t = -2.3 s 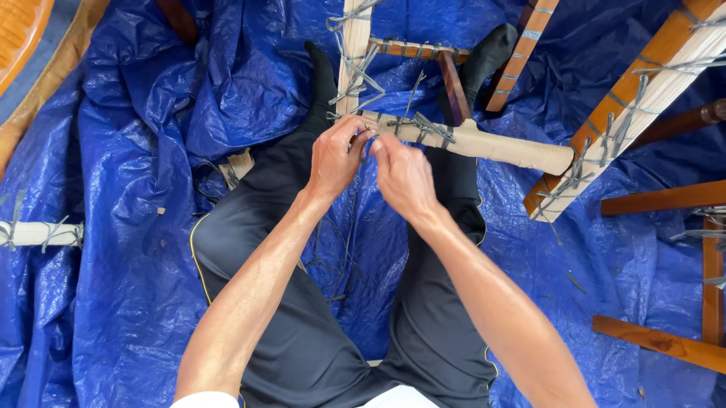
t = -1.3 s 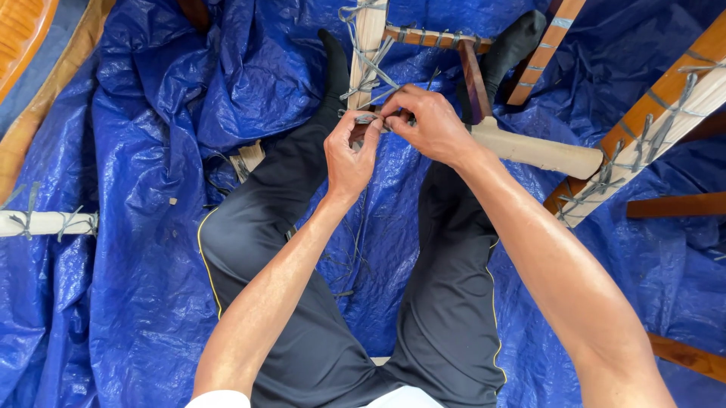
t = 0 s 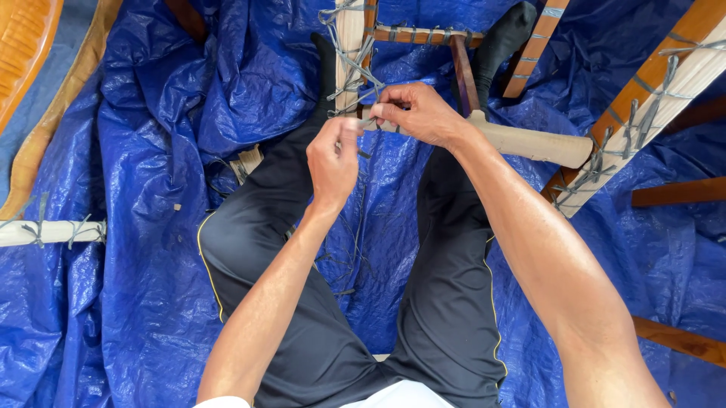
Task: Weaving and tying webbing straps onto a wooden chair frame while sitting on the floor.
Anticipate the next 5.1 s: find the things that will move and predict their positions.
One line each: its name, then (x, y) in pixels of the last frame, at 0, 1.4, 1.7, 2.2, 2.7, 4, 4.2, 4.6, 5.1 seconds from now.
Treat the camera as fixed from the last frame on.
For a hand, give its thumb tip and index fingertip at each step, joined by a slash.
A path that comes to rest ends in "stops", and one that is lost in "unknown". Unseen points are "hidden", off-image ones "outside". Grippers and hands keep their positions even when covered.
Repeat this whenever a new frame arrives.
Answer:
left hand: (353, 123)/(360, 124) (369, 114)/(371, 106) (372, 113)/(375, 112) (365, 124)/(367, 126) (367, 131)/(363, 135) (373, 137)/(371, 139) (371, 137)/(367, 141) (374, 103)/(369, 109) (371, 125)/(370, 126)
right hand: (372, 110)/(378, 120) (374, 115)/(379, 109) (374, 114)/(378, 107) (376, 99)/(376, 94) (384, 96)/(386, 91) (381, 105)/(385, 101) (381, 102)/(382, 99) (376, 110)/(378, 106) (379, 103)/(380, 107)

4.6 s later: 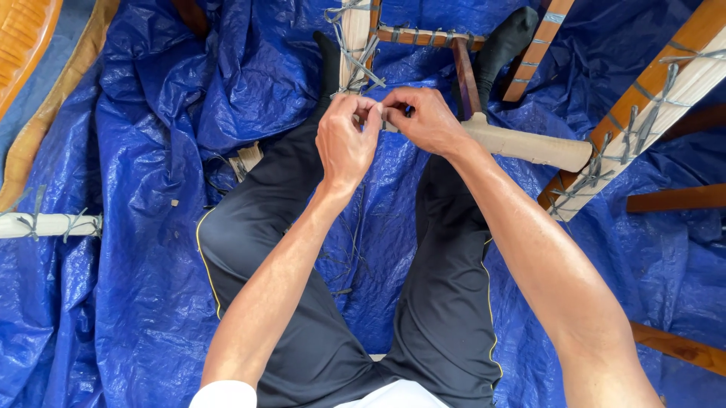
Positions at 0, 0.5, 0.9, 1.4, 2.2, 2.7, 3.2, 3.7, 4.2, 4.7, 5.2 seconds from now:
gray tie strip: hidden hidden hidden hidden hidden hidden hidden hidden (355, 240) (363, 229) (391, 237)
left hand: (380, 104)/(375, 110) (377, 126)/(375, 127) (379, 121)/(377, 116) (382, 122)/(378, 119) (373, 113)/(383, 106) (374, 117)/(372, 110) (370, 128)/(373, 116) (326, 203)/(327, 197) (356, 251)/(355, 248) (364, 232)/(365, 227) (383, 250)/(381, 246)
right hand: (382, 111)/(384, 107) (385, 105)/(385, 108) (384, 109)/(386, 116) (383, 119)/(387, 116) (391, 116)/(392, 110) (390, 113)/(389, 108) (406, 90)/(409, 84) (403, 212)/(402, 205) (369, 258)/(368, 252) (374, 253)/(372, 250) (388, 237)/(378, 241)

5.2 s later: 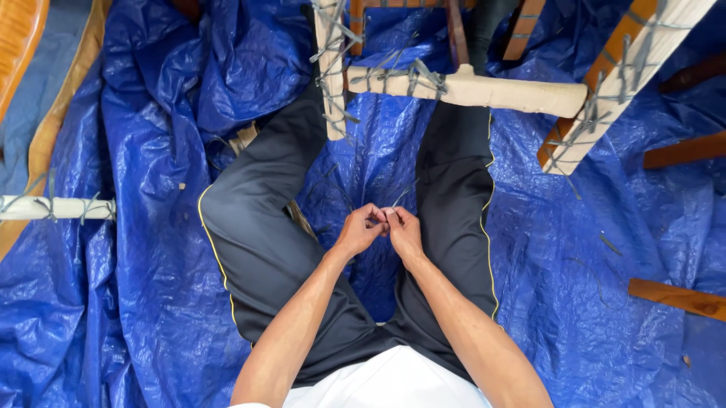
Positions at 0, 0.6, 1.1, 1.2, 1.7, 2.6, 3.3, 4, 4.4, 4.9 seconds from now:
gray tie strip: (391, 209) (395, 203) (396, 202) (395, 202) (396, 201) (396, 203) (396, 202) (461, 145) (490, 131) (452, 147)
left hand: (384, 222)/(381, 218) (383, 228)/(381, 227) (384, 230)/(382, 229) (384, 230)/(381, 228) (383, 230)/(381, 229) (384, 231)/(381, 230) (385, 231)/(381, 230) (476, 79)/(496, 70) (410, 47)/(416, 64) (452, 141)/(444, 134)
right hand: (388, 209)/(379, 214) (393, 203)/(383, 206) (393, 202)/(383, 205) (394, 202)/(383, 205) (394, 201)/(384, 205) (395, 202)/(384, 206) (395, 201)/(384, 205) (478, 114)/(474, 116) (499, 112)/(498, 111) (452, 158)/(447, 154)

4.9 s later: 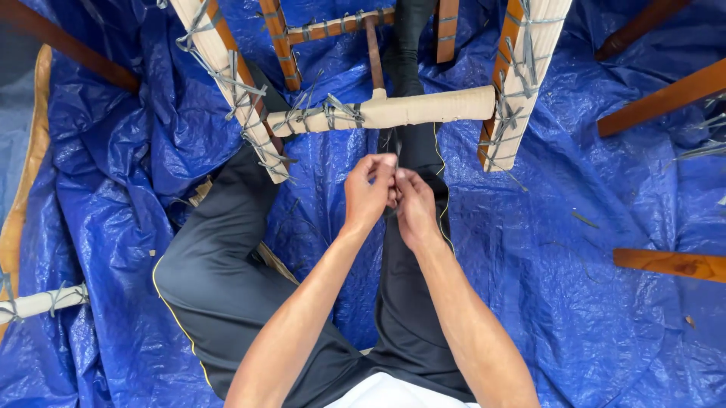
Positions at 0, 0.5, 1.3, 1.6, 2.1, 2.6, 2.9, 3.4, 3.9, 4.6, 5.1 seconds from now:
gray tie strip: (396, 164) (435, 179) (402, 128) (400, 125) (397, 97) (404, 111) (402, 102) (398, 108) (400, 121) stops
left hand: (391, 161)/(386, 154) (338, 185)/(337, 193) (399, 109)/(398, 91) (395, 105)/(388, 79) (398, 87)/(392, 88) (397, 86)/(389, 87) (398, 98)/(392, 95) (396, 99)/(389, 94) (395, 94)/(388, 93) (397, 133)/(394, 137) (396, 135)/(390, 138)
right hand: (399, 175)/(395, 172) (438, 183)/(432, 185) (405, 109)/(404, 106) (400, 123)/(400, 115) (397, 127)/(389, 126) (410, 124)/(404, 131) (402, 50)/(396, 67) (450, 37)/(446, 30) (397, 141)/(389, 153) (392, 191)/(392, 194) (420, 144)/(404, 132)

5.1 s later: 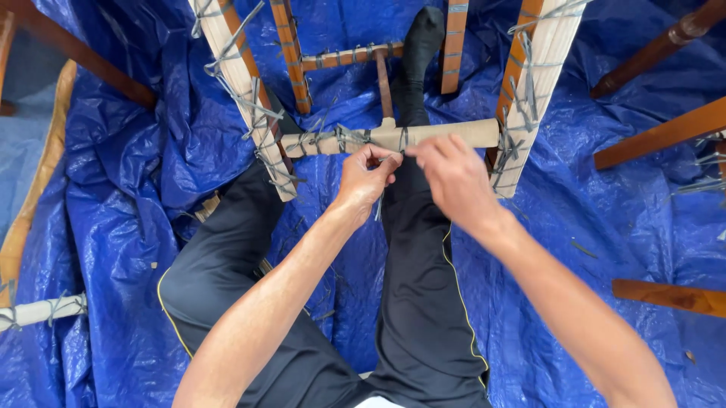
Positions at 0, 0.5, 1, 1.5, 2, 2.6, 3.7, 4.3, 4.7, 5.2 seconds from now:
left hand: (401, 153)/(395, 156) (405, 164)/(400, 160) (393, 180)/(394, 181) (399, 117)/(394, 116) (403, 139)/(401, 111) (399, 129)/(398, 127) (387, 170)/(382, 168) (397, 175)/(404, 171) (383, 134)/(378, 136) (391, 106)/(385, 106)
right hand: (426, 165)/(412, 153) (411, 103)/(413, 100) (403, 104)/(408, 106) (403, 141)/(397, 137) (408, 133)/(403, 134) (414, 124)/(410, 119) (402, 118)/(408, 118) (408, 113)/(411, 115) (400, 128)/(401, 126) (411, 126)/(402, 129)

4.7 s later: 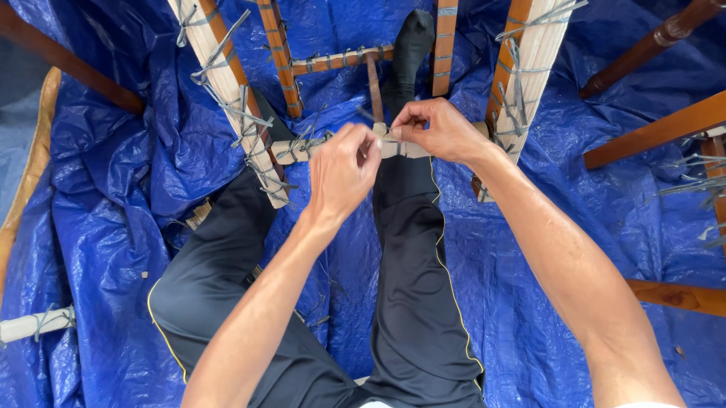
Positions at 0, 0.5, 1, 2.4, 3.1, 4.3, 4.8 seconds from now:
left hand: (376, 141)/(372, 143) (383, 113)/(378, 114) (388, 144)/(384, 141) (393, 132)/(396, 127) (384, 133)/(382, 124) (304, 281)/(303, 277) (321, 280)/(331, 271)
right hand: (393, 134)/(394, 132) (404, 132)/(394, 135) (396, 129)/(398, 139) (399, 138)/(408, 132) (407, 160)/(409, 141) (337, 287)/(336, 282) (329, 297)/(330, 272)

